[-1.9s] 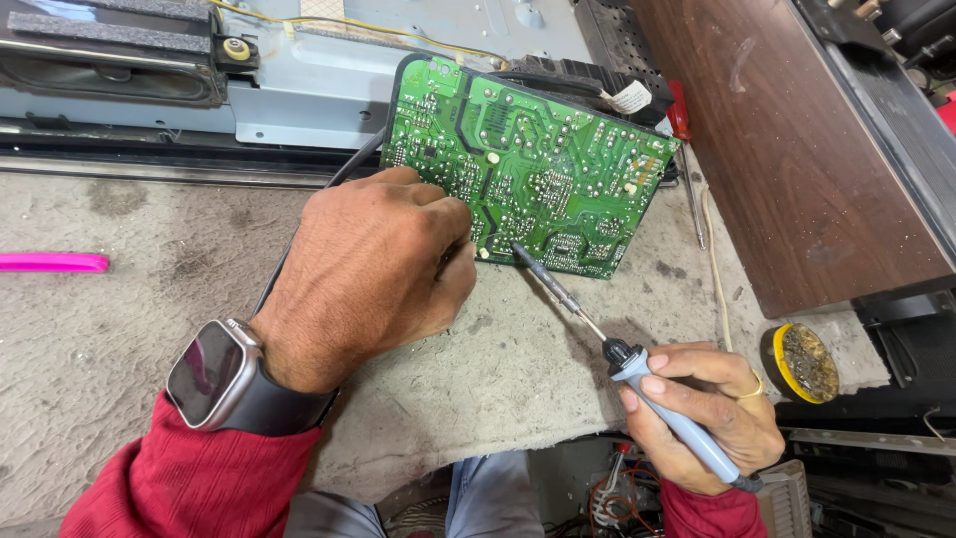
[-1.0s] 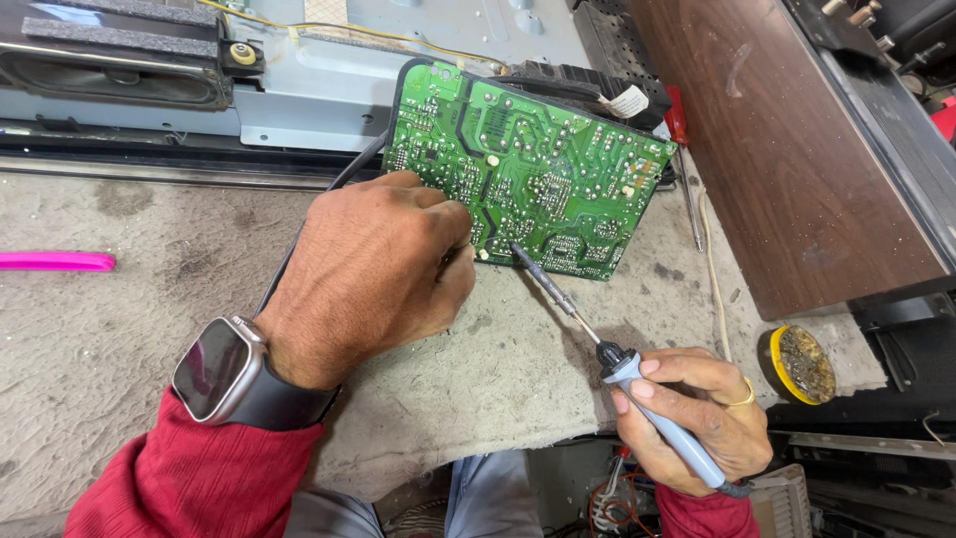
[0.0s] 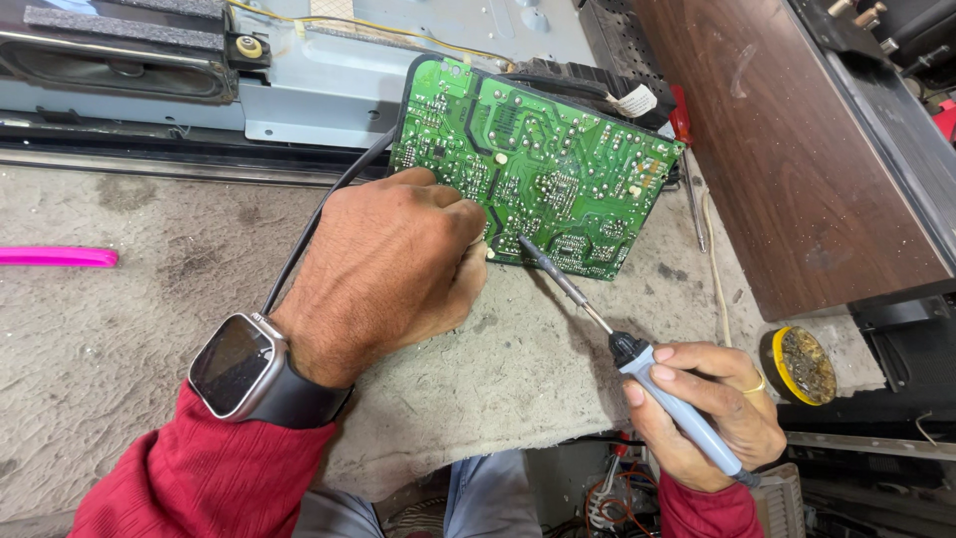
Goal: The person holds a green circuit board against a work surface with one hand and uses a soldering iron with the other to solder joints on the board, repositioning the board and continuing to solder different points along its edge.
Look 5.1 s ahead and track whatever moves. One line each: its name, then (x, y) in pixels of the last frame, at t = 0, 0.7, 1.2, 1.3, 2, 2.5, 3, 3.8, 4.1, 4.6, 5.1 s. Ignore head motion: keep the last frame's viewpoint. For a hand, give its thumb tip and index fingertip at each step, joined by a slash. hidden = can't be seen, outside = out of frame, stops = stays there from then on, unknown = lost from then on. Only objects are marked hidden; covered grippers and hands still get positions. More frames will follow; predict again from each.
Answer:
soldering iron with light blue handle: (632, 356) (640, 348) (649, 338) (649, 336) (671, 333) (728, 319) (706, 314) (685, 302) (675, 300) stops
green circuit board: (530, 170) (531, 172) (530, 171) (530, 172) (536, 173) (589, 217) (589, 217) (543, 147) (532, 145) (516, 140) (517, 147)
left hand: (472, 253)/(450, 250) (469, 249)/(445, 252) (471, 255)/(449, 250) (472, 256)/(450, 246) (470, 229)/(444, 241) (602, 226)/(579, 224) (504, 290)/(476, 290) (492, 258)/(470, 264) (492, 254)/(471, 256) stops
right hand: (628, 380)/(661, 370) (640, 371)/(676, 353) (658, 364)/(679, 343) (663, 359)/(677, 344) (700, 360)/(705, 341) (763, 357)/(754, 340) (740, 341)/(732, 334) (722, 321)/(721, 306) (711, 319)/(712, 304) (706, 317)/(701, 303) (703, 319)/(699, 304)

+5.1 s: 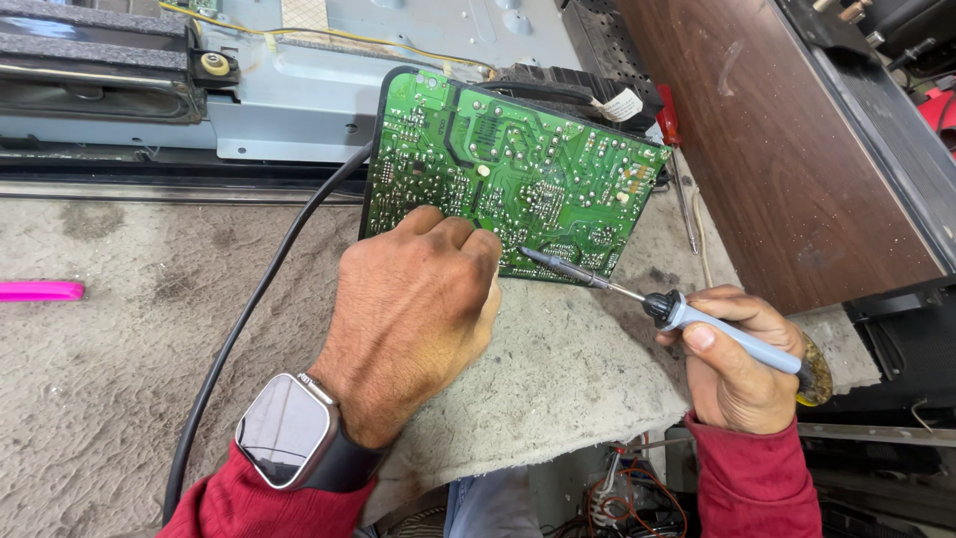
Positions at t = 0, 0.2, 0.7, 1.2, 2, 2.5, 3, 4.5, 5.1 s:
right hand: (699, 330)/(695, 315) (692, 341)/(697, 325) (697, 343)/(702, 328) (711, 340)/(713, 323) (694, 343)/(700, 327) (691, 347)/(698, 328) (691, 345)/(701, 328) (694, 343)/(699, 330) (711, 347)/(718, 331)

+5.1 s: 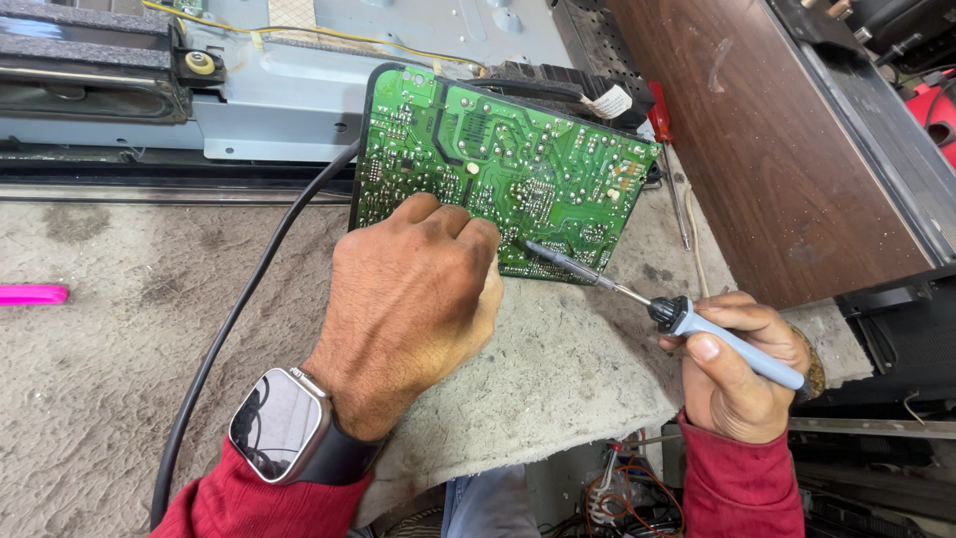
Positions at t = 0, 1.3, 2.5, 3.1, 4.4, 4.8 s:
soldering iron with light blue handle: (674, 315) (652, 310) (649, 319) (664, 313) (651, 312) (650, 316)
right hand: (703, 340)/(710, 324) (680, 338)/(685, 320) (675, 346)/(684, 320) (691, 341)/(697, 316) (683, 336)/(678, 313) (675, 345)/(681, 317)

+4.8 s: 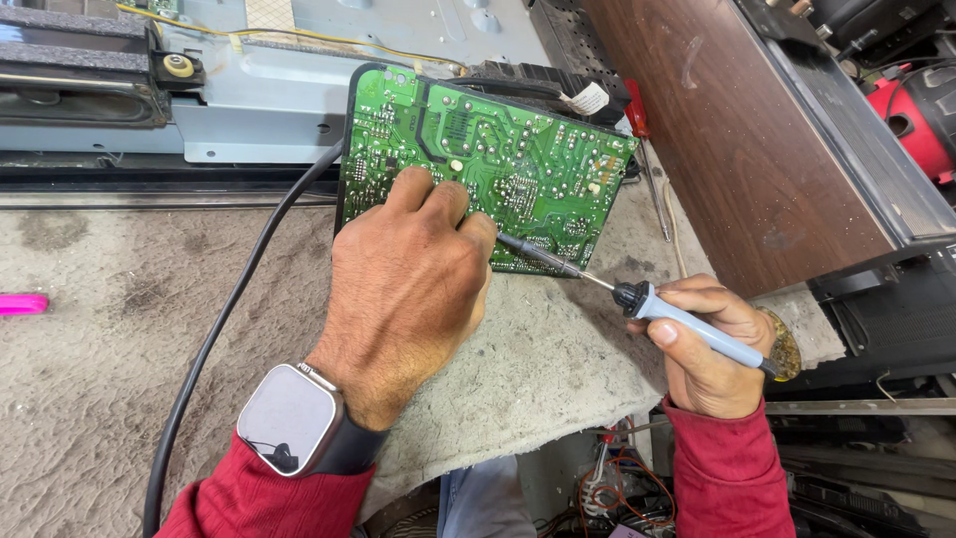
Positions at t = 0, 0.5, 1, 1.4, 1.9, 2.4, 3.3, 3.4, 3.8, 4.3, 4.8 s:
soldering iron with light blue handle: (638, 300) (638, 299) (643, 304) (706, 297) (707, 292) (659, 293) (617, 248) (619, 248) (631, 251) (587, 233) (580, 228)
left hand: (472, 265)/(467, 249) (475, 255)/(464, 241) (462, 255)/(446, 248) (443, 268)/(425, 273) (404, 216)/(393, 216) (379, 200)/(375, 183) (384, 188)/(367, 186) (376, 197)/(360, 189) (365, 185)/(349, 180) (357, 170)/(344, 162) (354, 190)/(339, 159)
right hand: (663, 326)/(667, 299) (663, 324)/(670, 300) (666, 327)/(671, 304) (741, 327)/(744, 301) (745, 340)/(737, 295) (715, 322)/(693, 298) (662, 271)/(645, 243) (666, 273)/(650, 245) (691, 273)/(660, 259) (634, 249)/(616, 230) (629, 243)/(609, 228)

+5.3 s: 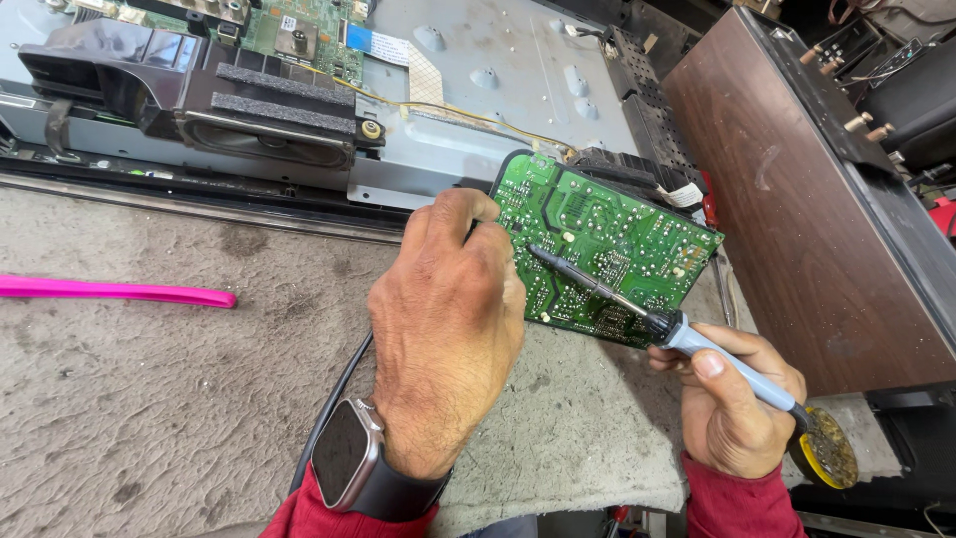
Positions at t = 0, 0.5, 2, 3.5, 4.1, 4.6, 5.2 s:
green circuit board: (597, 253) (594, 253) (593, 259) (597, 264) (612, 268) (594, 250) (589, 252)
left hand: (502, 276)/(498, 246) (505, 272)/(503, 246) (501, 267)/(492, 257) (501, 312)/(477, 318) (485, 277)/(465, 280) (451, 271)/(444, 270) (446, 274)/(439, 275)

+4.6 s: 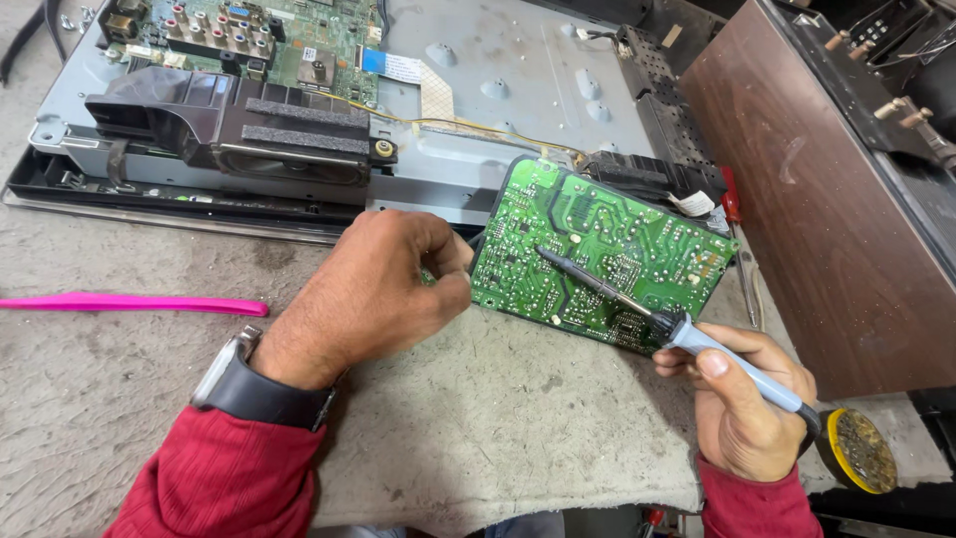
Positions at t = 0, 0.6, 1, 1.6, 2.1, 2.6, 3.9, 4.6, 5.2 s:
soldering iron with light blue handle: (674, 329) (670, 332) (668, 334) (683, 336) (667, 330) (671, 329) (689, 324) (680, 316) (664, 307)
green circuit board: (599, 254) (585, 257) (589, 255) (602, 262) (603, 257) (598, 258) (589, 229) (600, 247) (590, 240)
left hand: (453, 280)/(448, 279) (449, 283)/(443, 284) (466, 257)/(455, 259) (495, 261)/(482, 263) (497, 260)/(482, 264) (494, 259)/(479, 263) (477, 207)/(466, 203) (496, 226)/(479, 230) (490, 224)/(474, 225)
right hand: (716, 356)/(696, 328) (712, 359)/(694, 331) (710, 360)/(693, 334) (730, 364)/(713, 336) (713, 360)/(702, 332) (718, 360)/(703, 329) (730, 356)/(724, 330) (731, 346)/(719, 318) (711, 335)/(701, 311)

